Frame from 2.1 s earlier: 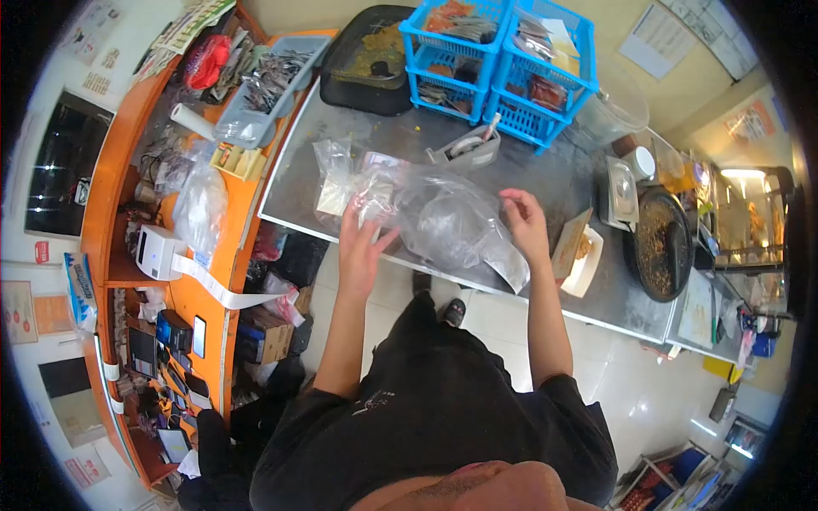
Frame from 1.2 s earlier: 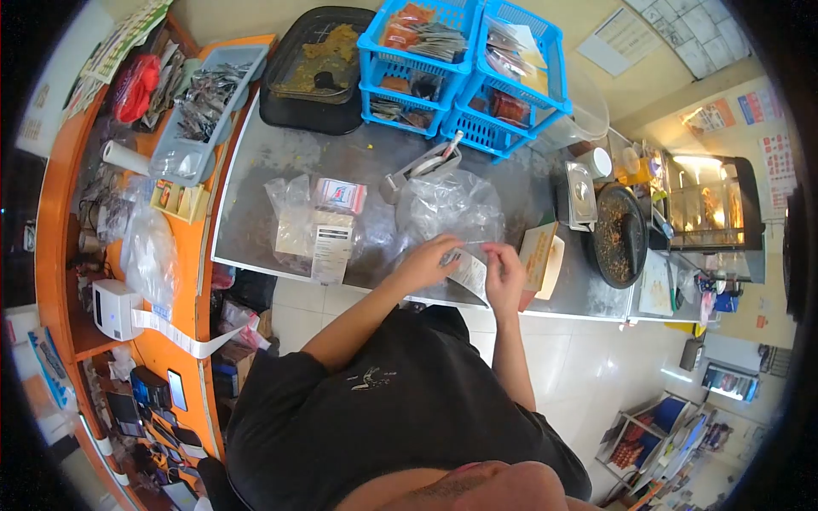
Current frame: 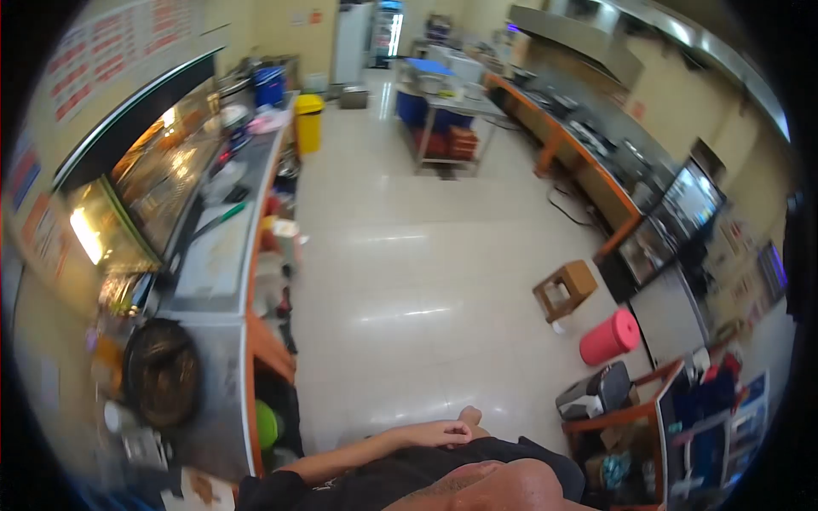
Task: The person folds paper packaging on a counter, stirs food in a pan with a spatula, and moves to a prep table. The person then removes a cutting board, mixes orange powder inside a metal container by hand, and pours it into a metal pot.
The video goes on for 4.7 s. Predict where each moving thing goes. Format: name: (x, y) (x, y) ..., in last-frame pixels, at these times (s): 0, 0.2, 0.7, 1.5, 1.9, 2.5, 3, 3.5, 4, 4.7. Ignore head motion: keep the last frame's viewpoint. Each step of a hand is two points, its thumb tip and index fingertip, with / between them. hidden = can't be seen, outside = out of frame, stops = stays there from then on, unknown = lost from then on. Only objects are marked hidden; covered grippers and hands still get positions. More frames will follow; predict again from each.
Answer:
left hand: (468, 438)/(465, 442) (481, 392)/(476, 397) (501, 267)/(498, 273) (547, 153)/(546, 157) (552, 149)/(553, 154) (562, 132)/(563, 137) (556, 125)/(556, 129) (535, 141)/(533, 144) (545, 138)/(543, 140) (543, 136)/(541, 139)
right hand: (449, 378)/(448, 377) (469, 359)/(468, 358) (501, 298)/(500, 297) (547, 221)/(548, 220) (558, 209)/(554, 208) (567, 165)/(561, 167) (576, 128)/(575, 129) (596, 118)/(595, 119) stops

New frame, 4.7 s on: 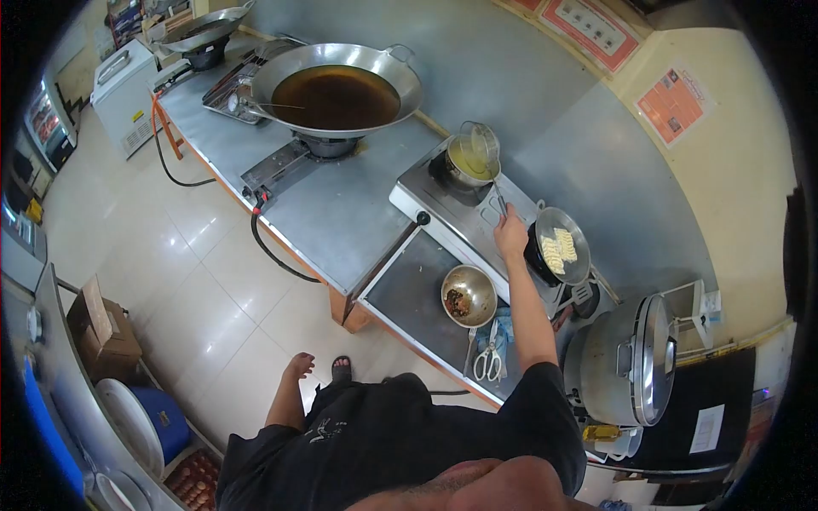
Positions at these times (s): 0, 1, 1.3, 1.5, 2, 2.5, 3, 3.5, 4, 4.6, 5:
wire mesh strainer: (479, 151) (598, 223) (584, 253) (575, 256) (574, 259) (571, 240) (574, 248) (564, 250) (580, 260) (571, 259) (585, 241)
left hand: (313, 358)/(313, 358) (330, 346)/(330, 347) (337, 340)/(338, 342) (332, 341)/(332, 342) (326, 343)/(328, 344) (323, 348)/(325, 349) stops
right hand: (502, 219)/(509, 207) (599, 292)/(605, 286) (586, 309)/(589, 306) (587, 306)/(578, 310) (583, 298)/(577, 294) (580, 295)/(572, 295) (579, 304)/(570, 304) (572, 305)/(567, 307) (580, 303)/(576, 305) (580, 295)/(571, 290) (580, 293)/(573, 294)

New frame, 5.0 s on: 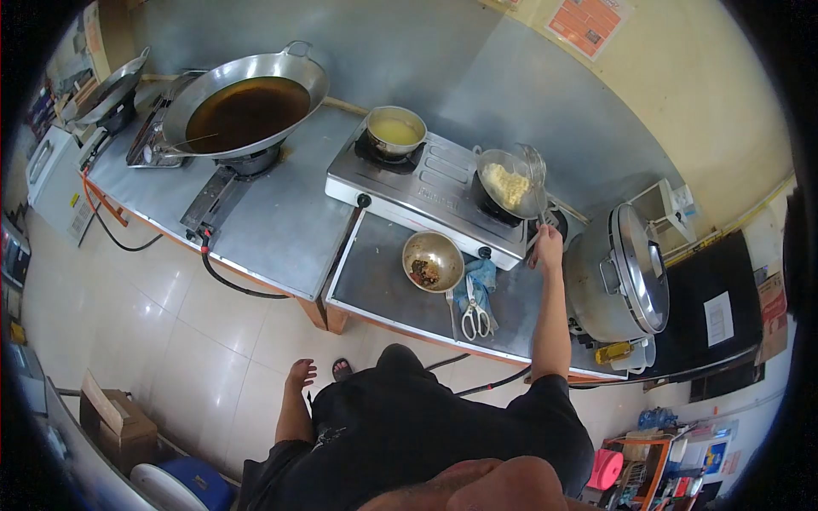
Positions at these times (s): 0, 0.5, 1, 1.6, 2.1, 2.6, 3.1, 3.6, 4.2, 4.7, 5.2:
wire mesh strainer: (532, 172) (519, 179) (520, 188) (526, 190) (533, 194) (531, 183) (515, 187) (530, 192) (530, 179) (532, 176) (537, 196)
instant noodles: (506, 185) (504, 188) (502, 188) (505, 187) (511, 189) (519, 198) (516, 200) (515, 201) (522, 201) (516, 194) (522, 203)
right hand: (543, 225)/(537, 227) (548, 218)/(547, 223) (549, 227)/(546, 233) (561, 228)/(553, 235) (559, 227)/(548, 230) (563, 236)/(552, 240) (555, 232)/(550, 237) (562, 233)/(554, 238) (560, 231)/(550, 235) (560, 221)/(557, 221) (573, 246)/(568, 251)

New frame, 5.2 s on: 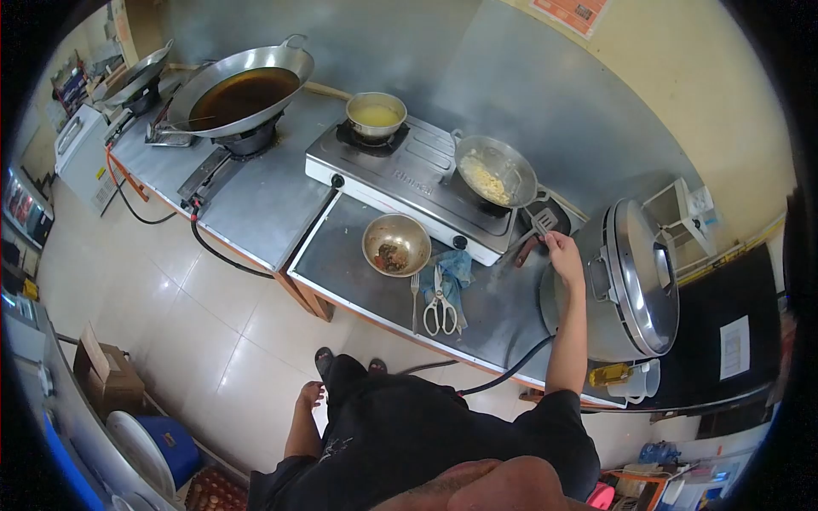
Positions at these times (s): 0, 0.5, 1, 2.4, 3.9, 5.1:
left hand: (321, 384)/(324, 383) (326, 398)/(328, 397) (321, 453)/(323, 452) outside unknown
right hand: (548, 235)/(545, 241) (521, 234)/(528, 230) (406, 284)/(400, 264) unknown

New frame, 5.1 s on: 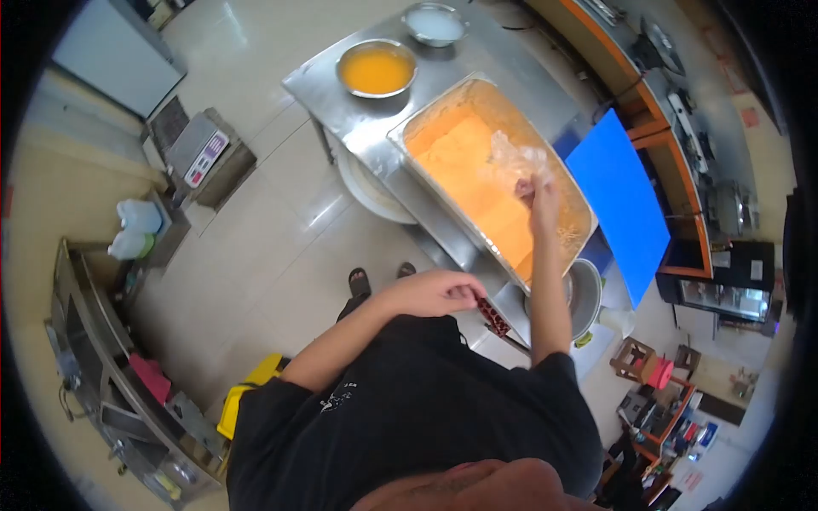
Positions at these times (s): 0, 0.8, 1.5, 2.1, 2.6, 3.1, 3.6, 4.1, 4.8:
blue plastic board: (624, 204) (624, 204) (624, 204) (624, 204) (640, 189) outside (390, 47) (492, 20) (492, 20)
left hand: (469, 301)/(480, 287) (517, 204)/(520, 194) (512, 193)/(510, 191) (500, 159)/(501, 160) (360, 118)/(360, 112) (314, 72)/(317, 72) (327, 89)/(326, 93) (327, 104)/(325, 99) (435, 98)/(433, 106)
right hand: (536, 176)/(527, 176) (523, 187)/(517, 177) (525, 155)/(528, 143) (639, 227)/(644, 243) (656, 239)/(651, 234) (562, 43)/(557, 41) (466, 68)/(469, 75) (533, 134)/(534, 143) (572, 258)/(573, 270)

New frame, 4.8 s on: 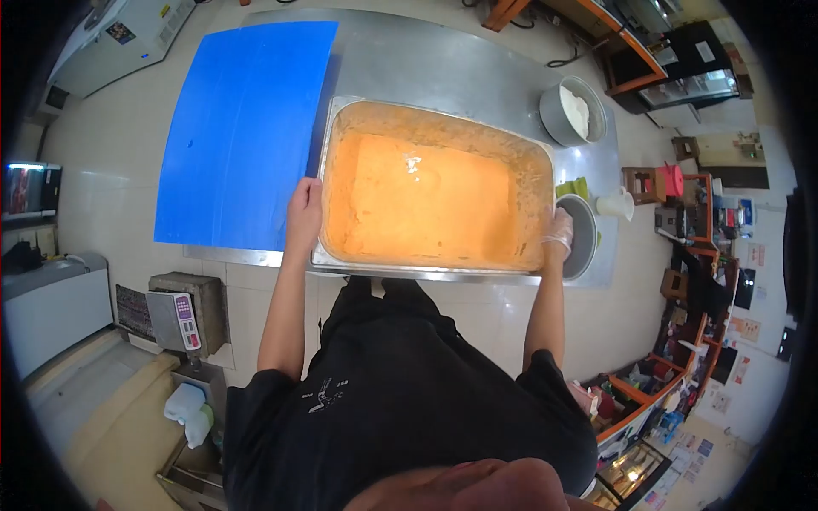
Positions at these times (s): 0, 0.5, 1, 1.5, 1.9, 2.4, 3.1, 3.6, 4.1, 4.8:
rectangular metal container of orange powder: (437, 189) (383, 139) (412, 162) (437, 204) (444, 200) (444, 198) (438, 195) (431, 192) stops
left hand: (317, 185)/(322, 191) (345, 71)/(331, 77) (324, 122)/(323, 136) (330, 215)/(332, 220) (339, 222)/(331, 208) stops
right hand: (548, 208)/(554, 215) (502, 213)/(504, 207) (523, 209)/(523, 211) (528, 196)/(536, 185) (470, 175)/(486, 158) (487, 180)/(503, 161) (471, 229)/(459, 218) (440, 221)/(441, 194) (400, 211)/(392, 178) (373, 226)/(353, 200)

